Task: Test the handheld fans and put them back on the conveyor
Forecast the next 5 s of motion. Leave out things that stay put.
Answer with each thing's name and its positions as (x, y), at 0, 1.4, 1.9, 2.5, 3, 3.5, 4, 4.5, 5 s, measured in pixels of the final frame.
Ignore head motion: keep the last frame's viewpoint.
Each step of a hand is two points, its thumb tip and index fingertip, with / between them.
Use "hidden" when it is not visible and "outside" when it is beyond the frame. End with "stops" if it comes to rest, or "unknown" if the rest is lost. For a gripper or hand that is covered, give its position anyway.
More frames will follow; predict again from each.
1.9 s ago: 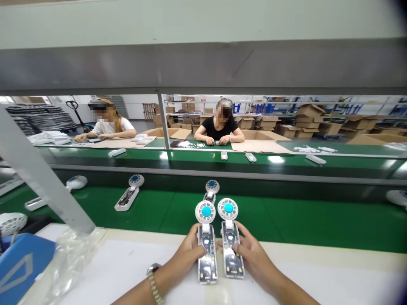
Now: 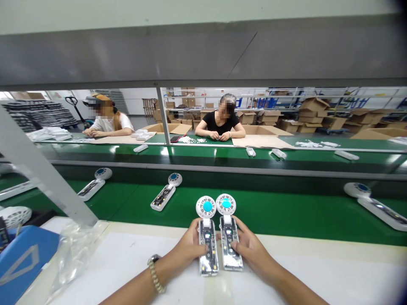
white handheld fan with blue hub: (207, 236) (209, 237) (209, 236) (202, 248) (168, 208) stops
white handheld fan with blue hub: (230, 233) (230, 233) (233, 236) (239, 244) (215, 193) stops
white handheld fan with blue hub: (375, 206) (375, 206) (375, 206) (375, 206) (307, 203) (234, 233) (223, 230) stops
left hand: (211, 249)/(210, 223) (212, 250)/(211, 223) (212, 250)/(211, 224) (202, 212)/(212, 224) (171, 198)/(165, 187) (235, 268)/(220, 211) (232, 272)/(225, 218) (231, 268)/(227, 219) (231, 268)/(228, 219)
right hand: (232, 240)/(229, 215) (233, 241)/(229, 215) (236, 227)/(230, 221) (240, 207)/(227, 226) (289, 194)/(299, 196) (226, 217)/(224, 210) (224, 233)/(220, 214) (224, 232)/(219, 216) (223, 232)/(218, 217)

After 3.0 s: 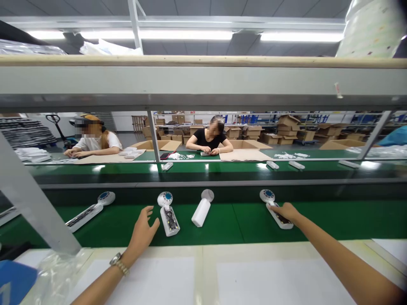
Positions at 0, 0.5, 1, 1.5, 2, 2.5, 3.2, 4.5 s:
white handheld fan with blue hub: (275, 210) (211, 238) (205, 239) (207, 239) (207, 239) (207, 241) (204, 254) (218, 214)
left hand: (162, 216)/(155, 206) (220, 277)/(207, 224) (218, 282)/(211, 231) (218, 279)/(213, 232) (218, 278)/(214, 232) (218, 282)/(213, 233) (205, 241)/(205, 222) (211, 267)/(208, 281)
right hand: (267, 204)/(275, 205) (211, 230)/(211, 224) (210, 244)/(207, 227) (209, 244)/(206, 229) (209, 243)/(205, 230) (210, 249)/(206, 229) (204, 266)/(199, 238) (230, 223)/(226, 210)

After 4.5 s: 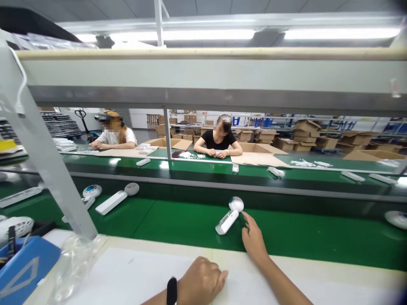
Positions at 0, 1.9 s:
right hand: (243, 228)/(239, 213) (219, 263)/(220, 255)

